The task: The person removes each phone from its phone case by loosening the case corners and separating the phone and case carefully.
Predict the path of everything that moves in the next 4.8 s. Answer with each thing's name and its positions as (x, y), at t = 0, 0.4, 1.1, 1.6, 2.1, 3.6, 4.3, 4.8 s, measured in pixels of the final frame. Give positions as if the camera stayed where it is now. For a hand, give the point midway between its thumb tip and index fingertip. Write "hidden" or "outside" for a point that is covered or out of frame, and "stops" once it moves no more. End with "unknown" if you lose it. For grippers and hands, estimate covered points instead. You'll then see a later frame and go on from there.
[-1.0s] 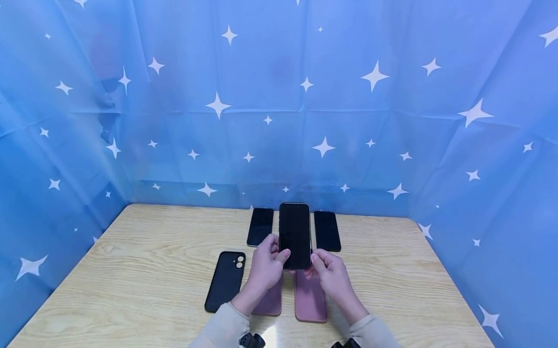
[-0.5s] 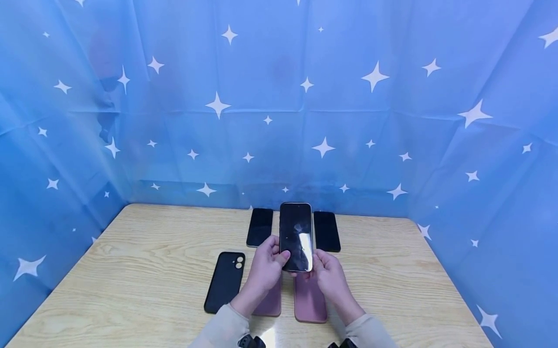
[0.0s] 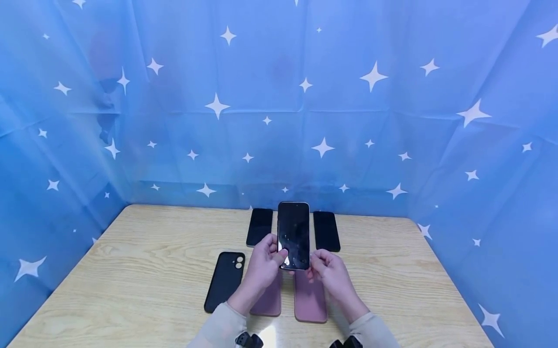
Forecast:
black smartphone: (294, 236) (294, 238) (291, 238) (293, 237) (293, 236) (327, 222) (343, 219) (354, 221)
black phone case: (293, 237) (293, 239) (290, 239) (289, 238) (285, 238) (310, 255) (324, 264) (333, 274)
left hand: (294, 249) (294, 251) (291, 251) (291, 251) (290, 250) (312, 268) (325, 279) (335, 288)
right hand: (316, 259) (316, 263) (310, 265) (310, 269) (310, 265) (347, 244) (364, 239) (375, 240)

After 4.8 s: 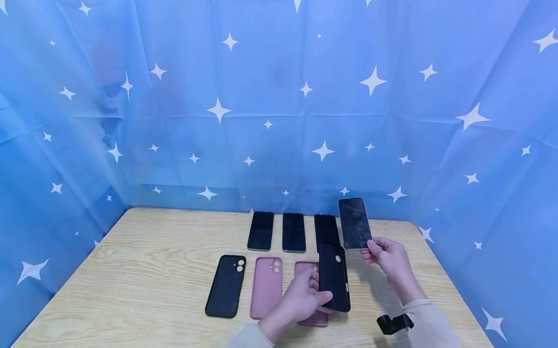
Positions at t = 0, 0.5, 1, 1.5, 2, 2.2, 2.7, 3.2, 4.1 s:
black smartphone: (355, 223) (360, 226) (362, 232) (361, 234) stops
black phone case: (334, 276) (339, 283) (341, 286) (342, 287) (344, 288) (344, 288) (347, 289) (349, 292) (351, 294)
left hand: (336, 291) (342, 294) (344, 298) (344, 300) (346, 301) (346, 301) (350, 303) (353, 306) (350, 308)
right hand: (375, 242) (380, 244) (382, 248) (381, 249) (381, 252) (382, 254) (382, 246) (371, 240) (366, 236)

